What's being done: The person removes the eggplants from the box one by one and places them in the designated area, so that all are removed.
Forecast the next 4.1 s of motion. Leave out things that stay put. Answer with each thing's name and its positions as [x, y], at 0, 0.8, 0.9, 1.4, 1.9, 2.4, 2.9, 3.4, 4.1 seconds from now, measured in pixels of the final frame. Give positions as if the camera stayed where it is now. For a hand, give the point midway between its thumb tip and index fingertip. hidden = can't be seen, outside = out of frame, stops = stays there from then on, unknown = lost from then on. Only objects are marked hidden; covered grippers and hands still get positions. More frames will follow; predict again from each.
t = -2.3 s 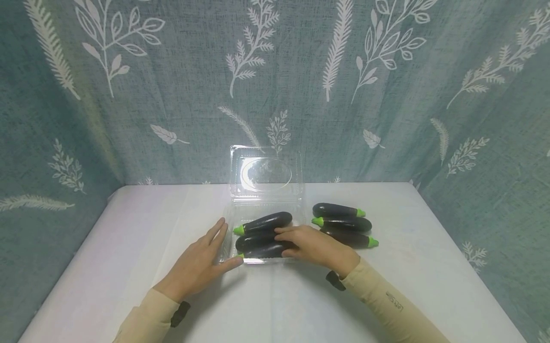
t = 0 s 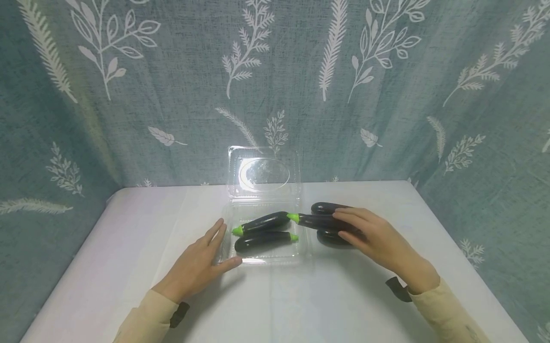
dark purple eggplant with green stem: [323, 222] [350, 242] [351, 243] [354, 249] stops
right hand: [329, 225] [351, 243] [352, 244] [356, 248] [356, 249] [354, 241] [337, 224] [308, 223] [270, 228]

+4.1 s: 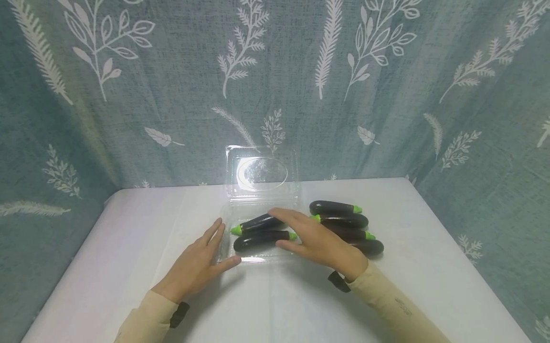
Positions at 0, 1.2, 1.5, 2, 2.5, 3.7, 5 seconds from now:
dark purple eggplant with green stem: [264, 239] [264, 239] [259, 240] [259, 239] [262, 226] [327, 213] [356, 255]
right hand: [267, 227] [248, 237] [249, 240] [249, 237] [252, 225] [315, 216] [339, 253]

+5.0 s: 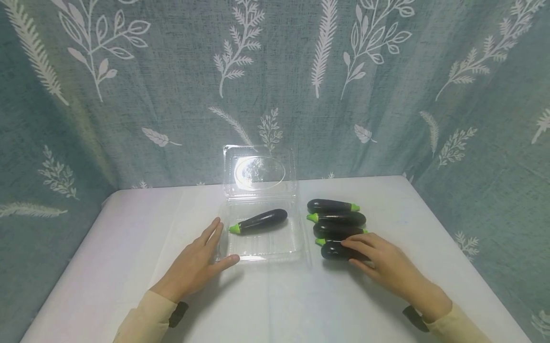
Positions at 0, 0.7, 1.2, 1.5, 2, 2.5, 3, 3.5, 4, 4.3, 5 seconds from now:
dark purple eggplant with green stem: [351, 252] [349, 260] [342, 260] stops
right hand: [336, 251] [338, 257] [343, 245] [349, 229] [334, 212] [305, 207] [278, 211] [261, 219] [255, 218] [255, 220] [257, 226]

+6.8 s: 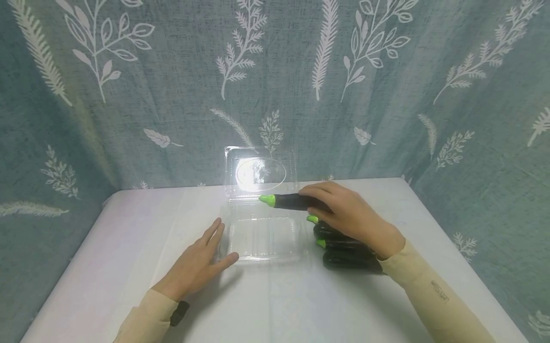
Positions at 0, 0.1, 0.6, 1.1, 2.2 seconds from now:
dark purple eggplant with green stem: [297, 202] [304, 202] [332, 206] [349, 224] [350, 272]
right hand: [297, 203] [304, 204] [331, 210] [350, 225] [351, 272]

